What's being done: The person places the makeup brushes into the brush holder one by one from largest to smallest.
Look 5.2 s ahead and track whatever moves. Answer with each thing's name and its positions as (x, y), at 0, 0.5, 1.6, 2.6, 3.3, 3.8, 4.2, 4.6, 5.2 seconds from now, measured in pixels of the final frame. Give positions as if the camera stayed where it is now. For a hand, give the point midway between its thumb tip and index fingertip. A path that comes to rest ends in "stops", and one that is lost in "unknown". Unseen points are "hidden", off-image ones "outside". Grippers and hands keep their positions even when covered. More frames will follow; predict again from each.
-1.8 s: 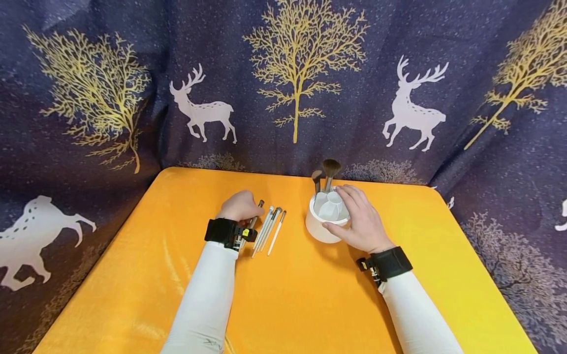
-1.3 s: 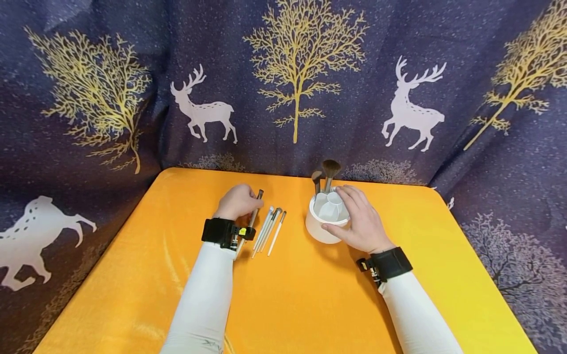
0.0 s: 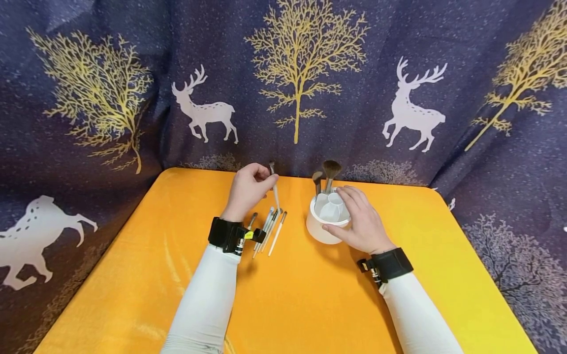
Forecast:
flat dark-bristled makeup brush: (276, 188) (285, 185) (303, 186) (312, 191) (316, 209) stops
left hand: (273, 177) (282, 177) (300, 178) (310, 186) (306, 181) (292, 180) (282, 178) (273, 179) (265, 183)

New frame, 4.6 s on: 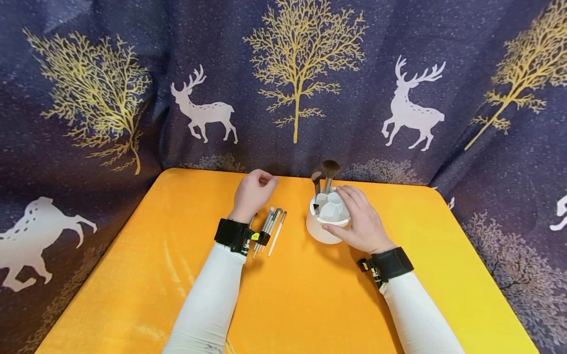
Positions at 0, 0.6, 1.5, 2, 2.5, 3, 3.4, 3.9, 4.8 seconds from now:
left hand: (273, 179) (265, 183) (257, 189) (255, 202) (253, 213) (251, 221) (251, 224) stops

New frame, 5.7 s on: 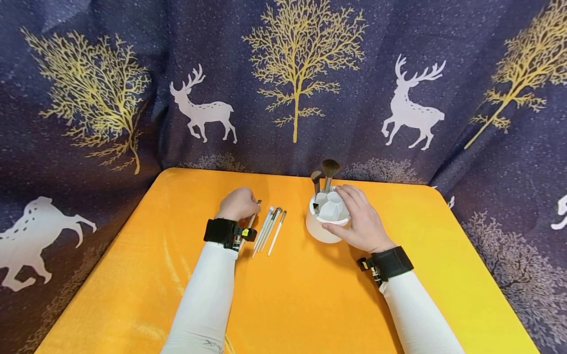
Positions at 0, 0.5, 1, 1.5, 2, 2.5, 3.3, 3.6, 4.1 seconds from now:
small brown-tipped makeup brush: (252, 219) (256, 211) (259, 203) (264, 196) (269, 190) (273, 185) (286, 181) (293, 181) (303, 185)
left hand: (252, 211) (256, 200) (260, 190) (262, 180) (266, 173) (269, 169) (279, 166) (286, 168) (296, 172)

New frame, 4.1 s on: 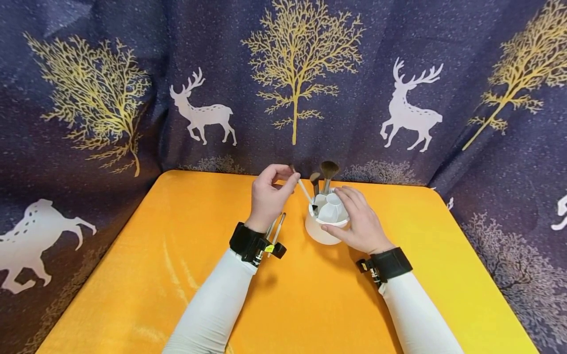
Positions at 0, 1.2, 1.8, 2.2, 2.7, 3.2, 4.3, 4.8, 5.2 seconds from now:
small brown-tipped makeup brush: (302, 187) (311, 193) (319, 202) stops
left hand: (295, 173) (310, 185) (306, 182) (300, 181) (294, 181) (288, 182) (273, 197) (267, 200) (263, 213)
right hand: (328, 209) (328, 209) (329, 209) (329, 209) (328, 209) (329, 208) (330, 206) (338, 202) (339, 201)

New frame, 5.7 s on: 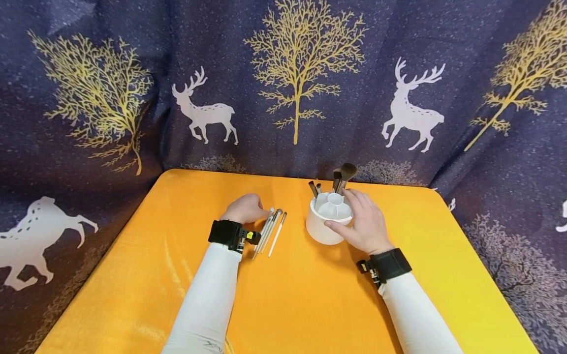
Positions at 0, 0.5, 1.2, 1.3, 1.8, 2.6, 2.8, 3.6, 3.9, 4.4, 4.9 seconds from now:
slim white-tipped makeup brush: (263, 229) (263, 229) (263, 229) (263, 229) (262, 229) (263, 228) (262, 228) (260, 229) (261, 223) (267, 211) (273, 204)
left hand: (262, 216) (261, 218) (261, 223) (261, 223) (258, 223) (264, 222) (264, 222) (264, 221) (265, 217) (269, 207) (273, 202)

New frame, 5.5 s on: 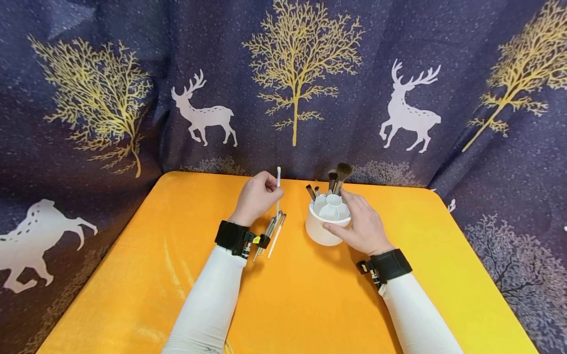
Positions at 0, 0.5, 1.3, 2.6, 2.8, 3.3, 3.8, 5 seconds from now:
slim white-tipped makeup brush: (278, 193) (283, 187) (291, 184) (308, 188) (310, 190) (315, 195) (312, 201) (312, 201)
left hand: (276, 189) (279, 182) (287, 179) (305, 185) (308, 187) (314, 193) (306, 184) (282, 184)

